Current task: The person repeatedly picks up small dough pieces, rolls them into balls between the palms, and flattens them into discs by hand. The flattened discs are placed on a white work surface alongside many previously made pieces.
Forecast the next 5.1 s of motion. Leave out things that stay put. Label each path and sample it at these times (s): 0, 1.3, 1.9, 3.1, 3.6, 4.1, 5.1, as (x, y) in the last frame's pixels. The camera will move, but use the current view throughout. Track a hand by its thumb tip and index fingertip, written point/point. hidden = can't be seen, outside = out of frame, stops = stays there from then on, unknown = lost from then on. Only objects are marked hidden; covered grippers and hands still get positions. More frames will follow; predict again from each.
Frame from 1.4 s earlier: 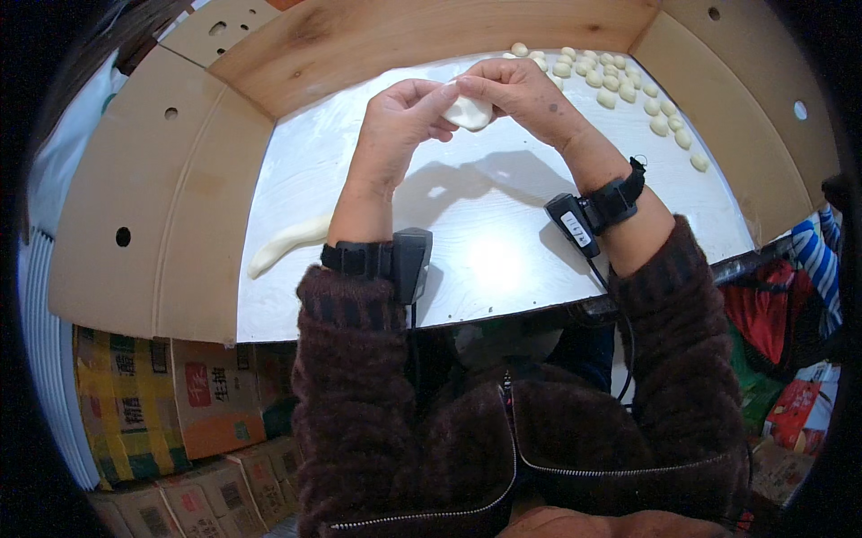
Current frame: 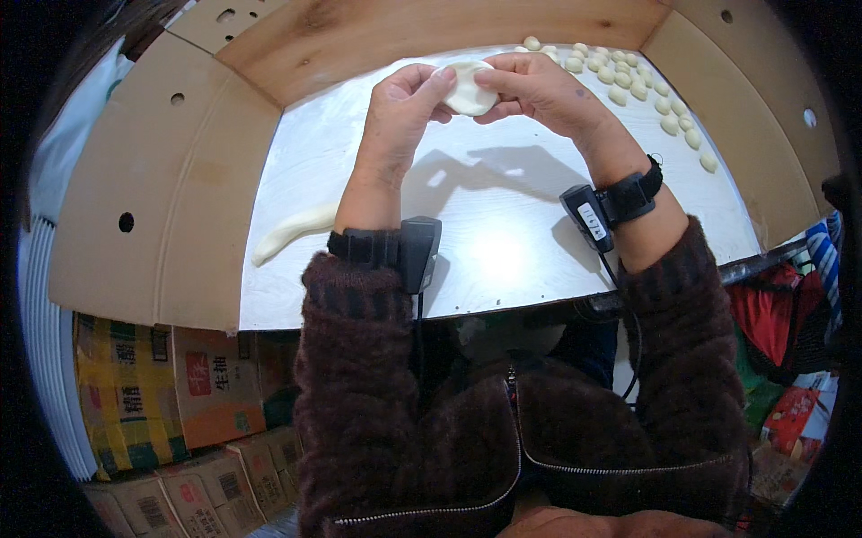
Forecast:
left hand: (452, 70)/(456, 79) (468, 80)/(462, 83) (449, 69)/(449, 80) (459, 75)/(458, 78) (458, 74)/(461, 81) (458, 69)/(463, 65) (458, 76)/(443, 54)
right hand: (475, 75)/(468, 84) (472, 73)/(471, 73) (467, 69)/(462, 80) (473, 75)/(470, 83) (477, 69)/(470, 78) (472, 76)/(465, 69) (475, 65)/(469, 65)

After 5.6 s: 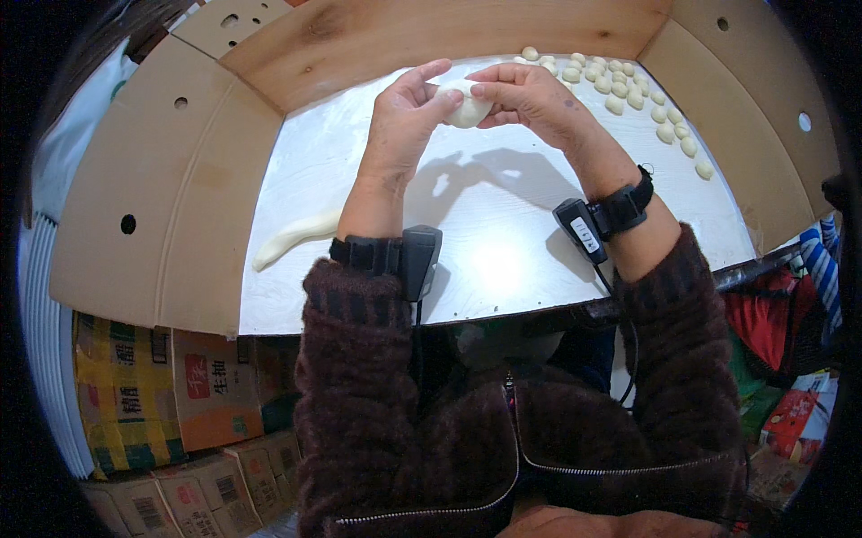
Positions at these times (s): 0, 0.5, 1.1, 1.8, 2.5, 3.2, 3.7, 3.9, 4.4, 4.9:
flattened white dough disc: (465, 104) (463, 103) (469, 109) (468, 100) (369, 87) (416, 81) (425, 96) (417, 83) (356, 98) (360, 99)
left hand: (459, 95)/(447, 67) (452, 82)/(443, 62) (472, 98)/(459, 68) (457, 81)/(457, 81) (361, 74)/(364, 73) (415, 78)/(414, 68) (407, 69)/(434, 77) (392, 78)/(414, 74) (338, 93)/(344, 85) (329, 97)/(341, 88)
right hand: (474, 88)/(466, 81) (475, 75)/(463, 80) (474, 80)/(466, 88) (476, 82)/(467, 85) (449, 89)/(439, 88) (425, 71)/(414, 70) (438, 112)/(427, 103) (438, 91)/(422, 57) (426, 118)/(423, 101) (399, 142)/(397, 120)

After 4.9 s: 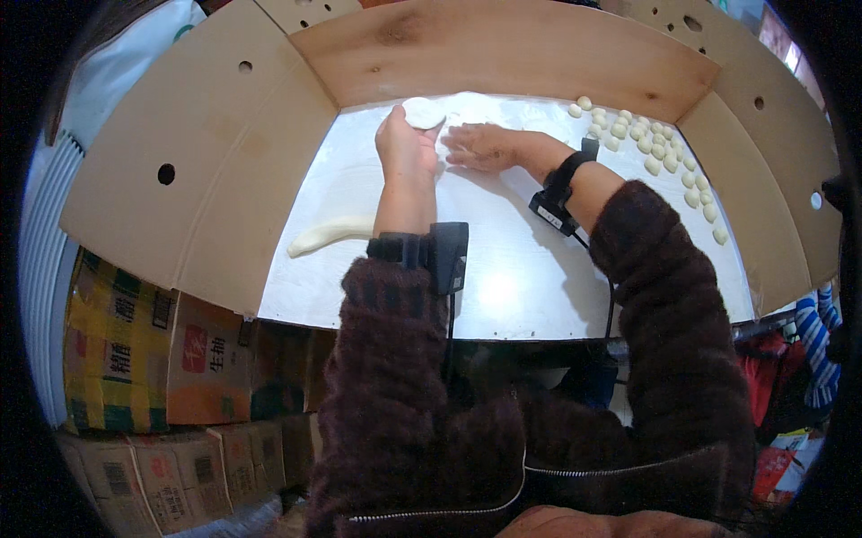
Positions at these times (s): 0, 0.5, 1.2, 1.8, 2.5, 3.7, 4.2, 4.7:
flattened white dough disc: (423, 113) (427, 116) (455, 110) (475, 111) (516, 113) (494, 208) (481, 210) (513, 166)
left hand: (396, 104)/(407, 97) (402, 103)/(423, 100) (416, 91)/(446, 92) (427, 83)/(475, 90) (502, 98)/(506, 99) (500, 105)/(503, 109) (470, 86)/(474, 91) (518, 117)/(515, 130)
right hand: (450, 162)/(449, 140) (439, 153)/(426, 121) (478, 140)/(461, 109) (472, 90)/(476, 92) (524, 92)/(514, 95) (522, 119)/(505, 119) (494, 206)/(499, 195) (523, 146)/(516, 141)

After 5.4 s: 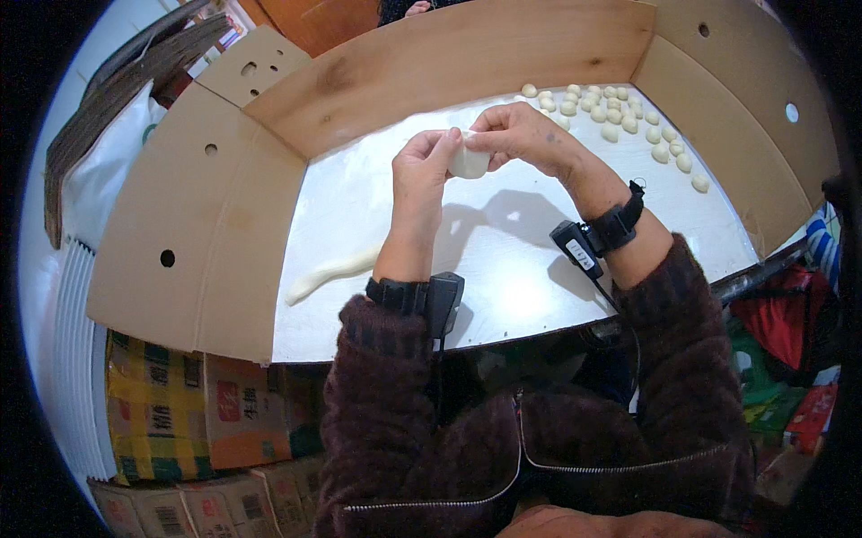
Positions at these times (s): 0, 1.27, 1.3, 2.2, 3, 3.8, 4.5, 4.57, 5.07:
flattened white dough disc: (467, 155) (481, 163) (481, 163) (472, 151) (471, 151) (485, 165) (485, 152) (486, 156) (484, 148)
left hand: (454, 132)/(460, 138) (475, 146)/(474, 151) (475, 147)/(474, 151) (456, 137)/(464, 141) (473, 146)/(473, 141) (482, 155)/(484, 167) (473, 145)/(475, 154) (474, 146)/(475, 155) (479, 146)/(480, 149)
right hand: (466, 137)/(473, 146) (478, 141)/(479, 146) (478, 140)/(478, 144) (480, 135)/(477, 142) (483, 121)/(476, 135) (476, 136)/(475, 147) (480, 124)/(476, 134) stops

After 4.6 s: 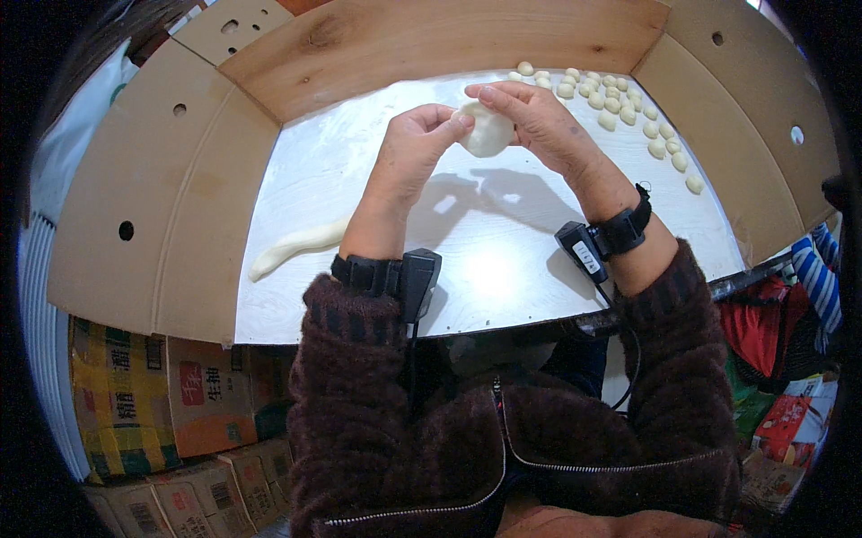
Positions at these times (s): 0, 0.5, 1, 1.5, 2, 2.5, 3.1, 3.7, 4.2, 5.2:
left hand: (472, 117)/(471, 127) (478, 118)/(477, 122) (467, 106)/(469, 109) (466, 104)/(469, 106) (476, 116)/(475, 118) (478, 118)/(477, 120) (480, 123)/(471, 107) (474, 114)/(468, 114) stops

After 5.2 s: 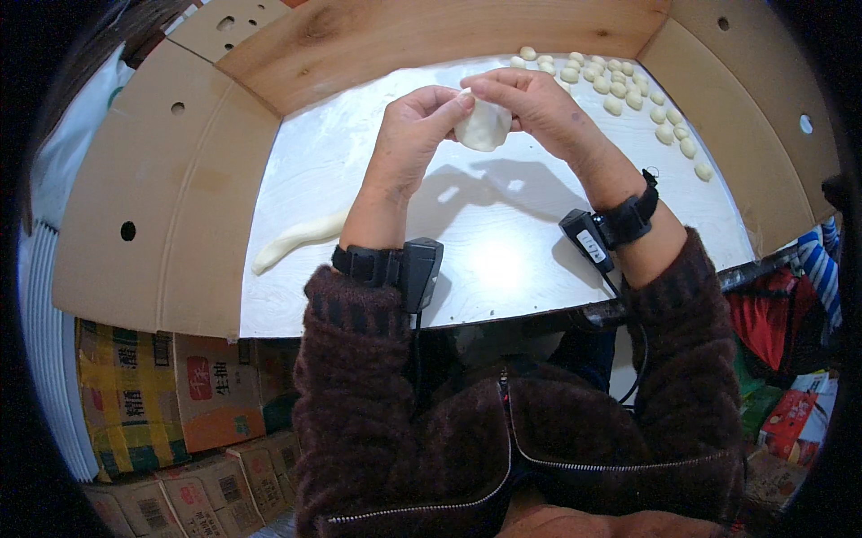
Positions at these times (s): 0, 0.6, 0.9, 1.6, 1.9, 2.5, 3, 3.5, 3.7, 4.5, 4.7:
flattened white dough disc: (482, 121) (487, 119) (486, 103) (474, 107) (484, 117) (476, 120) (467, 118) (483, 111) (484, 117) stops
left hand: (466, 95)/(470, 102) (471, 95)/(472, 102) (478, 100)/(477, 104) (468, 98)/(468, 91) (475, 102)/(475, 100) (463, 96)/(469, 105) (445, 89)/(451, 80) (464, 97)/(466, 103) stops
right hand: (481, 85)/(472, 98) (481, 82)/(474, 95) (489, 69)/(477, 80) (486, 69)/(475, 84) (484, 82)/(478, 98) (482, 79)/(471, 99) (479, 89)/(469, 100) (485, 79)/(479, 91) (484, 79)/(477, 95) (485, 79)/(480, 90) (481, 86)/(477, 97)

